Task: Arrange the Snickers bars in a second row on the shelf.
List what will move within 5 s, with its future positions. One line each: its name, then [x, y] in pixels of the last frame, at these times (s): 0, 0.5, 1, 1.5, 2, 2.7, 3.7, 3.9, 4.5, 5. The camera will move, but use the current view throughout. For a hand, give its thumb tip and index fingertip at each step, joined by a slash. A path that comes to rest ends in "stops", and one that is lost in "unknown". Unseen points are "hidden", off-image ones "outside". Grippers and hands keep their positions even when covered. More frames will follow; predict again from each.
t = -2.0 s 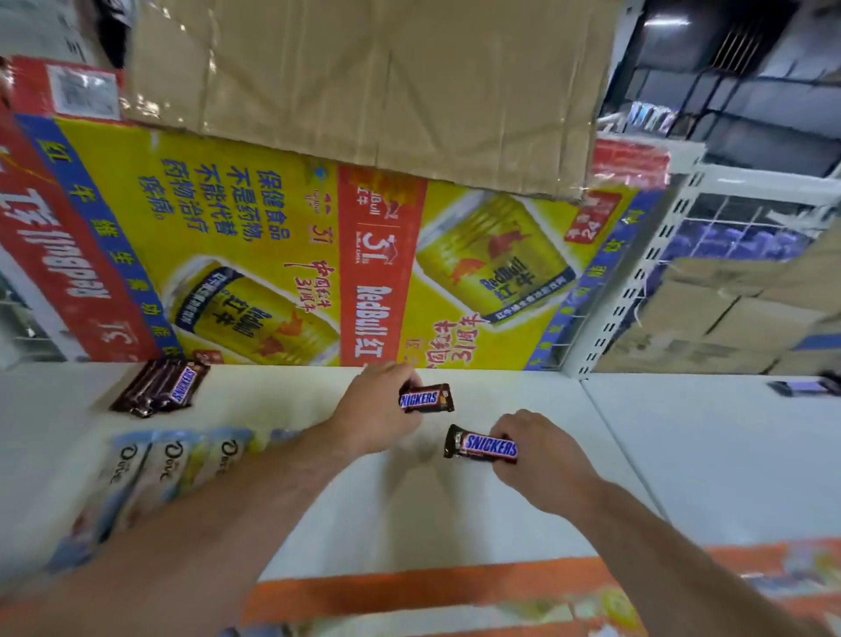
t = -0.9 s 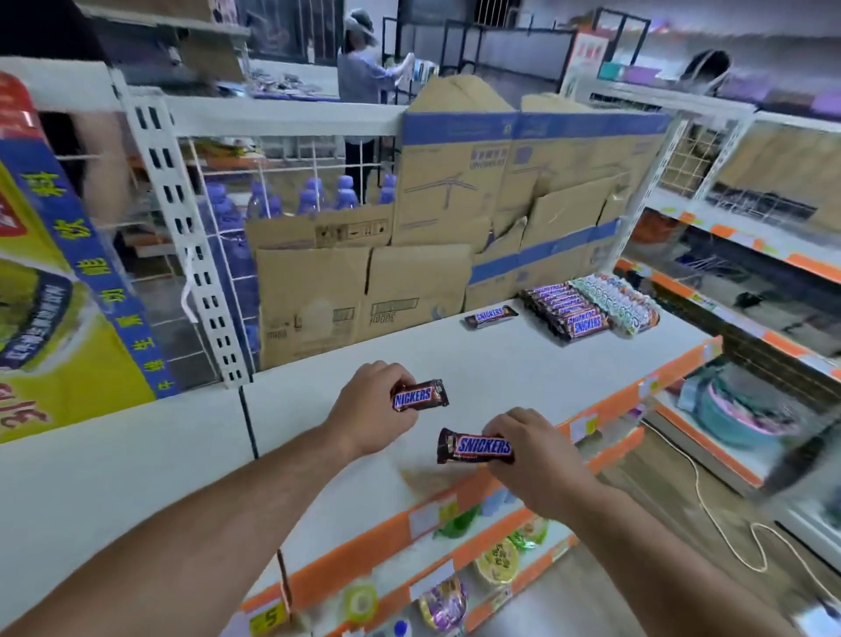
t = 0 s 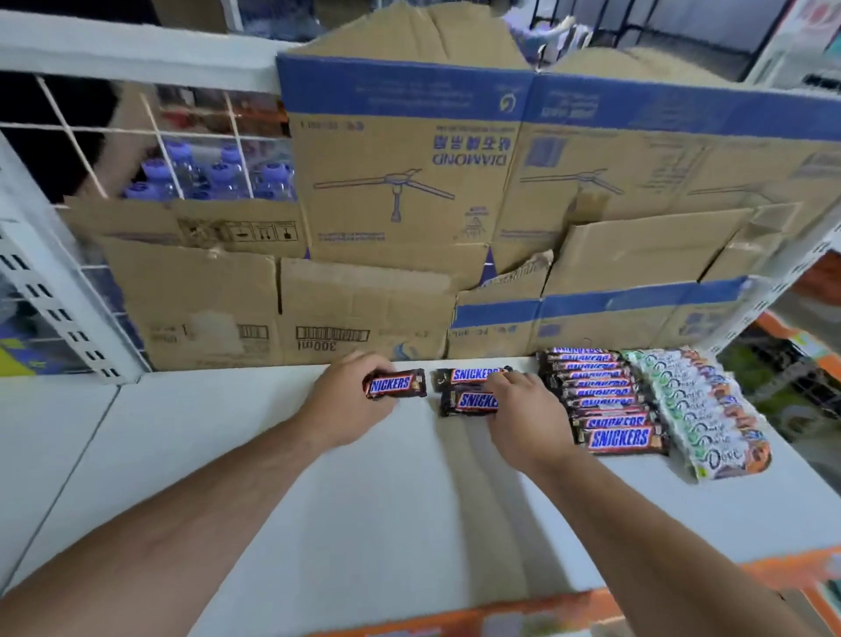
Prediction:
small Snickers bar: [394, 384] [388, 396] [377, 395] [376, 386] stops
left hand: [395, 400]/[395, 378] [388, 414]/[390, 393] [371, 416]/[376, 393] [370, 401]/[371, 378] [363, 391]/[368, 372] [308, 469]/[300, 432] outside outside outside outside
right hand: [498, 410]/[489, 388] [498, 394]/[488, 382] [416, 475]/[423, 443] [411, 472]/[416, 435] [410, 472]/[415, 435] [409, 475]/[410, 443] outside outside outside outside

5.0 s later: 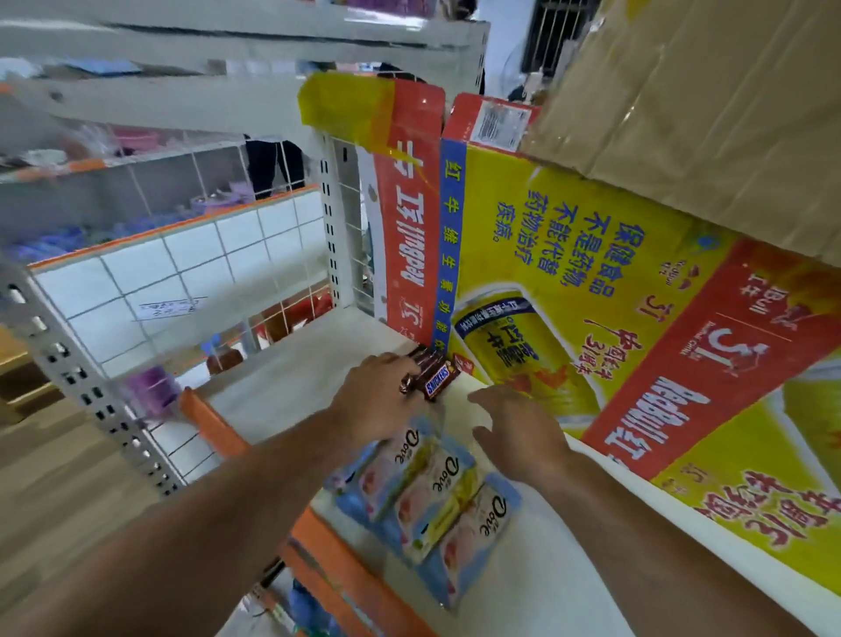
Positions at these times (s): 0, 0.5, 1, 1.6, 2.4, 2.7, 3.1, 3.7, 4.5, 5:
small Snickers bar: hidden [435, 379] [502, 428] [522, 449] outside outside outside outside outside outside
small Snickers bar: [438, 380] [447, 404] [530, 465] [591, 556] outside hidden hidden hidden hidden hidden
left hand: [421, 393]/[417, 370] [431, 389]/[450, 373] [488, 445]/[517, 423] [506, 452]/[521, 430] outside unknown
right hand: [474, 425]/[467, 390] [458, 418]/[450, 383] [531, 482]/[541, 471] [593, 583]/[608, 567] outside unknown

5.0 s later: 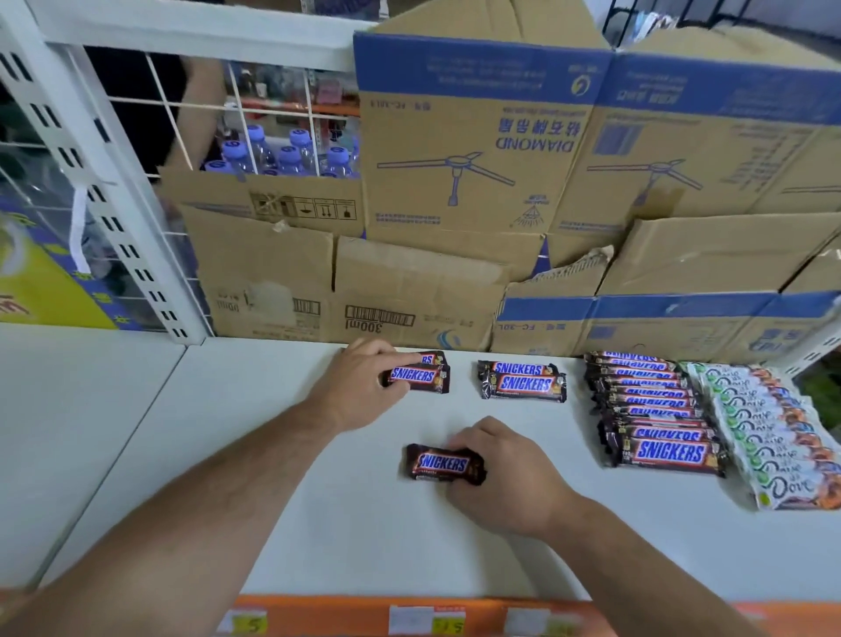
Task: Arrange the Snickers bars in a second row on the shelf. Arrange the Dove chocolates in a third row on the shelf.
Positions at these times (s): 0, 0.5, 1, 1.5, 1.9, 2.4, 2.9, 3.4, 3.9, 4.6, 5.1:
small Snickers bar: [444, 464] [441, 450] [422, 385] stops
left hand: [404, 376]/[416, 351] [392, 384]/[393, 337] [341, 427]/[355, 379] [343, 423]/[354, 378] [343, 426]/[354, 381] [334, 459]/[332, 399] [84, 557]/[76, 479] outside outside outside outside
right hand: [454, 482]/[446, 450] [445, 470]/[438, 441] [431, 403]/[427, 371] [421, 401]/[419, 373] [419, 407]/[432, 364] [393, 469]/[409, 434] [163, 565]/[177, 492] outside outside outside outside

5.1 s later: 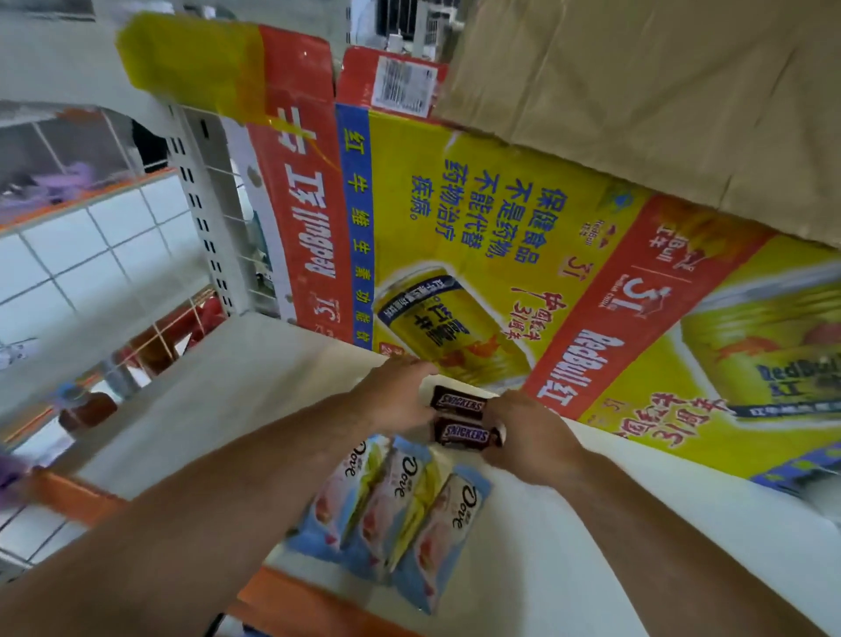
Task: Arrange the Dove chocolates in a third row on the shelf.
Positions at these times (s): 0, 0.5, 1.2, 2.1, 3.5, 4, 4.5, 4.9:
small Snickers bar: [459, 402] [485, 416] [672, 529] outside outside outside stops
small Snickers bar: [467, 433] [518, 467] outside outside outside outside outside outside
left hand: [436, 413]/[437, 369] [481, 432]/[481, 397] [667, 551]/[667, 517] outside outside outside outside outside
right hand: [488, 452]/[488, 427] [508, 488]/[519, 463] outside outside outside outside outside outside

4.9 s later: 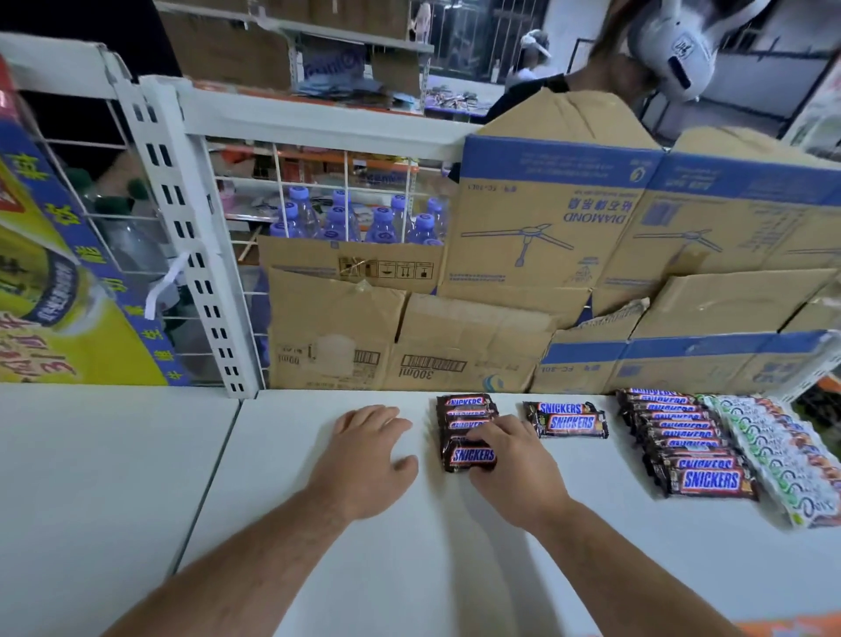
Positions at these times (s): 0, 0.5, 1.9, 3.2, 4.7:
left hand: [410, 455]/[410, 417] [411, 462]/[410, 422] outside outside outside
right hand: [478, 468]/[466, 435] [480, 496]/[476, 456] outside outside outside

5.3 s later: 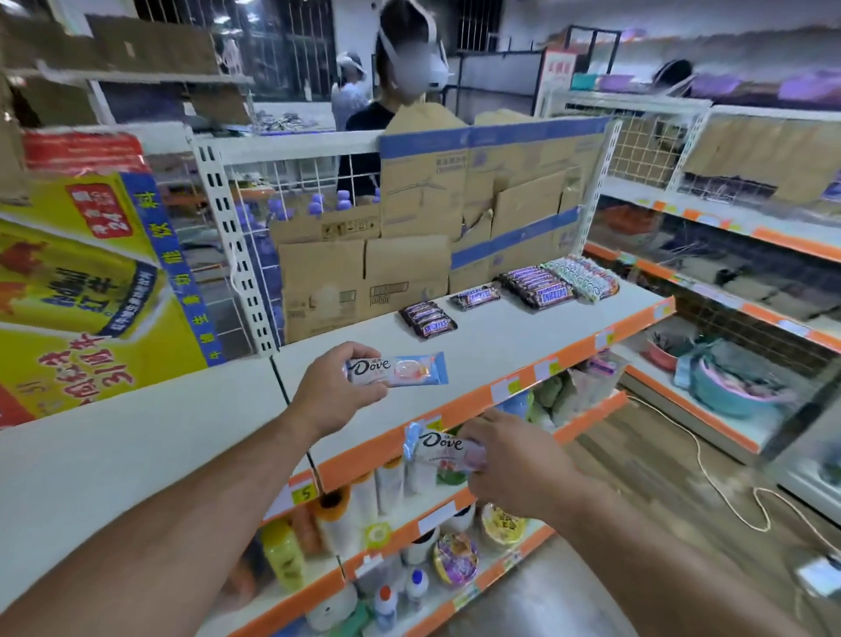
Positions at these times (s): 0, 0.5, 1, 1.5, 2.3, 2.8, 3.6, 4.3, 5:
light blue Dove chocolate bar: [396, 370] [365, 334] [347, 332] [342, 330] [342, 330] [342, 330] [342, 330] [342, 330] hidden
light blue Dove chocolate bar: [449, 447] [415, 371] [382, 346] [364, 346] [342, 335] [340, 337] [350, 340] [350, 340] hidden
left hand: [384, 391]/[379, 363] [365, 346]/[355, 334] [341, 341]/[332, 334] [315, 369]/[305, 360] [313, 372]/[307, 355] [316, 372]/[308, 362] [325, 387]/[306, 365] [126, 529]/[100, 489] outside
right hand: [480, 469]/[465, 444] [437, 385]/[420, 366] [400, 355]/[385, 343] [383, 350]/[375, 346] [353, 333]/[351, 334] [354, 335]/[350, 334] [377, 401]/[365, 377] [188, 532]/[162, 488] outside

